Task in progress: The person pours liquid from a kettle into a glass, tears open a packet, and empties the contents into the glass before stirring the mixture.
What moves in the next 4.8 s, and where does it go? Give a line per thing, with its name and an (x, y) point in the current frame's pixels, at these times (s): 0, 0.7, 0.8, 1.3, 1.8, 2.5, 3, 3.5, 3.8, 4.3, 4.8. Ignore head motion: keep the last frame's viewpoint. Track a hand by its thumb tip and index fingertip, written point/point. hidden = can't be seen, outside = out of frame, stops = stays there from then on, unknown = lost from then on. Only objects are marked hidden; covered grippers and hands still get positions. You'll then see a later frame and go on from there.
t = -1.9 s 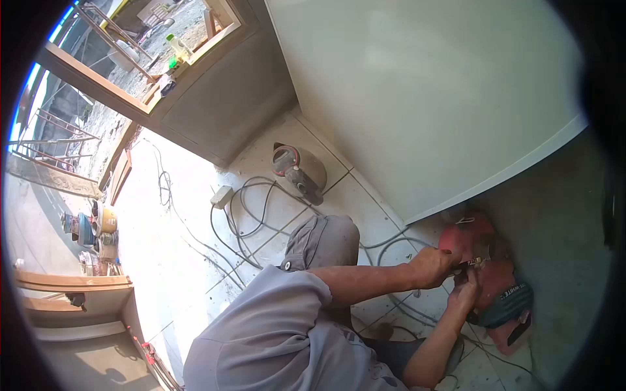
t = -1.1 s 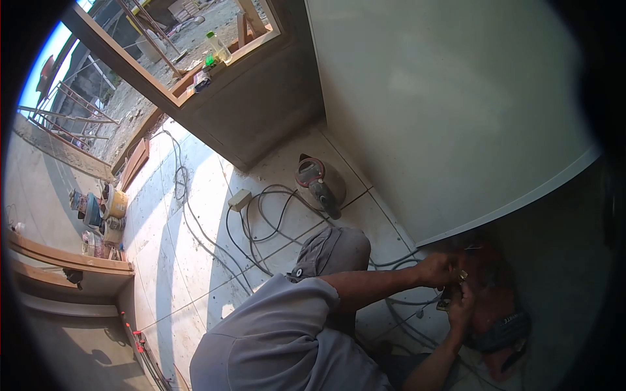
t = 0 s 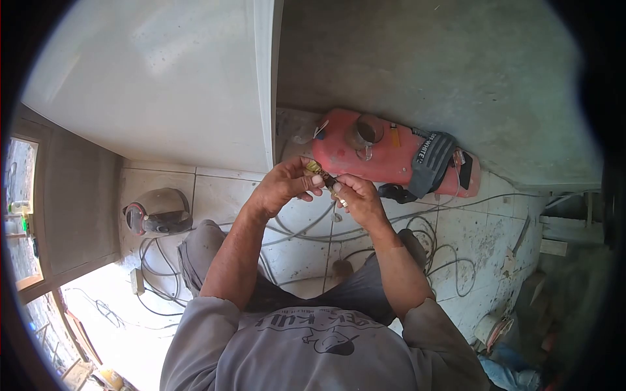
black and gold drink packet: (325, 177) (298, 166) (304, 169) (324, 190) (334, 173) (369, 155) (371, 130) (362, 126) (363, 130) stops
left hand: (321, 168)/(320, 172) (279, 151)/(281, 158) (289, 153)/(289, 162) (315, 174)/(315, 182) (308, 159)/(312, 166) (317, 171)/(314, 179) (299, 179)/(294, 184) (296, 191)/(290, 191) stops
right hand: (336, 185)/(332, 188) (348, 194)/(346, 200) (357, 192)/(355, 195) (334, 203)/(335, 208) (345, 180)/(345, 181) (389, 158)/(388, 156) (380, 126)/(378, 124) (369, 126)/(366, 122) (367, 131)/(363, 127) stops

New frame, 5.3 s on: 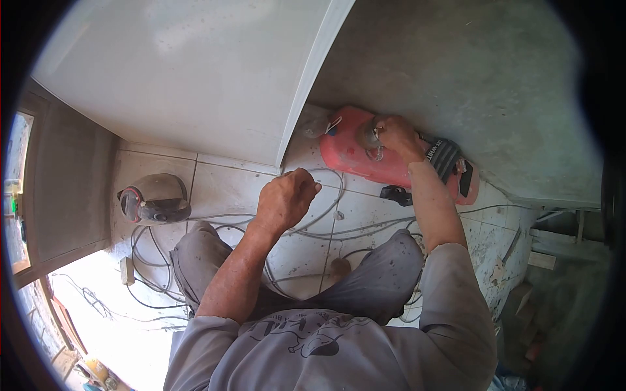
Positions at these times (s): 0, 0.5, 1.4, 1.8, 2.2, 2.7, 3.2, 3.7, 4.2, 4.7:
right hand: (382, 133)/(381, 130) (381, 134)/(381, 131) (385, 130)/(387, 127) (389, 130)/(386, 126) (392, 128)/(391, 119) (388, 125)/(385, 117) stops

